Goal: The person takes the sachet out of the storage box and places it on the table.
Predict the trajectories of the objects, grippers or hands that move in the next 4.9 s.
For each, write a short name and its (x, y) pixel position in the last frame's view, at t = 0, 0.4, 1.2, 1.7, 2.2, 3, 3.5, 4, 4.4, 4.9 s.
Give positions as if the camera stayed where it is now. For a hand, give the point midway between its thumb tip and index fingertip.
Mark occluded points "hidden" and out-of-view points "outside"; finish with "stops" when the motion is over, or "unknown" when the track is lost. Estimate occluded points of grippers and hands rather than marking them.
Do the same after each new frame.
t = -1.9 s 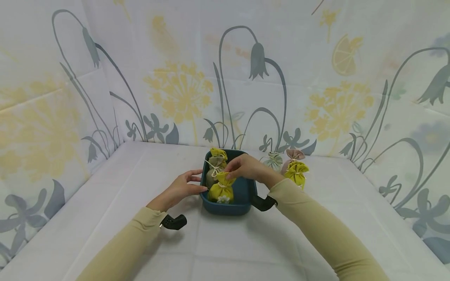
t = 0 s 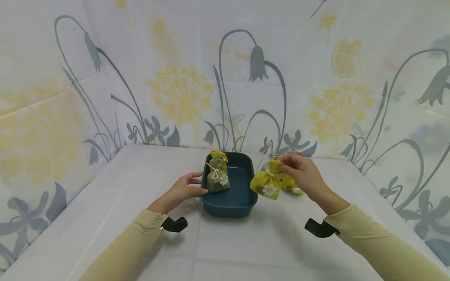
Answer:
yellow sachet with white flower: (266, 181) (277, 183) (274, 181) stops
right hand: (279, 165) (287, 165) (280, 165) (278, 166) (280, 161) (267, 156) (257, 155) (246, 156) (236, 155) (226, 157)

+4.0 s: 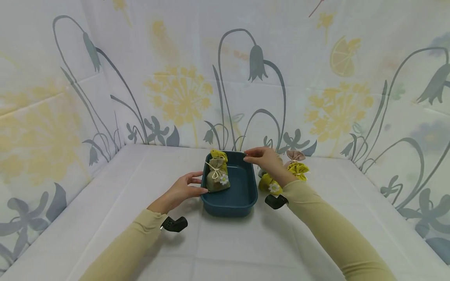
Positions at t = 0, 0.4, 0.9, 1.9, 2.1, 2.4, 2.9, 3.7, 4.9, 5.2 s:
gray-green sachet with white flower: (217, 176) (217, 176) (217, 176) (218, 177) (219, 180) (221, 182) (226, 178) (243, 176) (292, 189) (299, 191)
right hand: (246, 156) (236, 154) (225, 156) (221, 164) (222, 165) (224, 164) (232, 160) (254, 158) (303, 173) (310, 175)

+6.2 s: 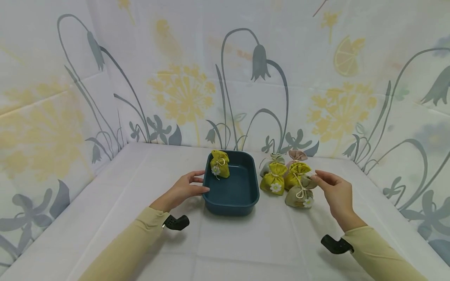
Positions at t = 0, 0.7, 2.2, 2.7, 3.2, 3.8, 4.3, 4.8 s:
yellow sachet with white flower: (219, 164) (219, 164) (219, 164) (219, 164) (219, 164) (219, 165) (219, 169) (220, 173)
right hand: (314, 172) (301, 167) (251, 157) (239, 152) (228, 153) (224, 157) stops

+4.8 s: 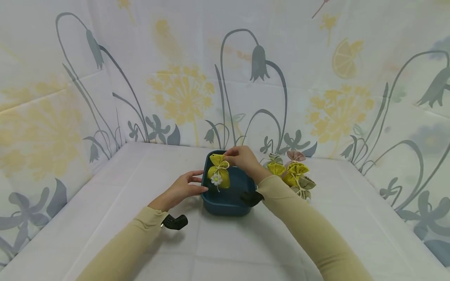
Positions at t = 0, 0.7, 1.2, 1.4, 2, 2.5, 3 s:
yellow sachet with white flower: (219, 173) (227, 179) (244, 181) (255, 180) (273, 186) (280, 191) (277, 193)
right hand: (226, 157) (237, 161) (257, 163) (267, 164) (288, 170) (293, 176) (289, 179)

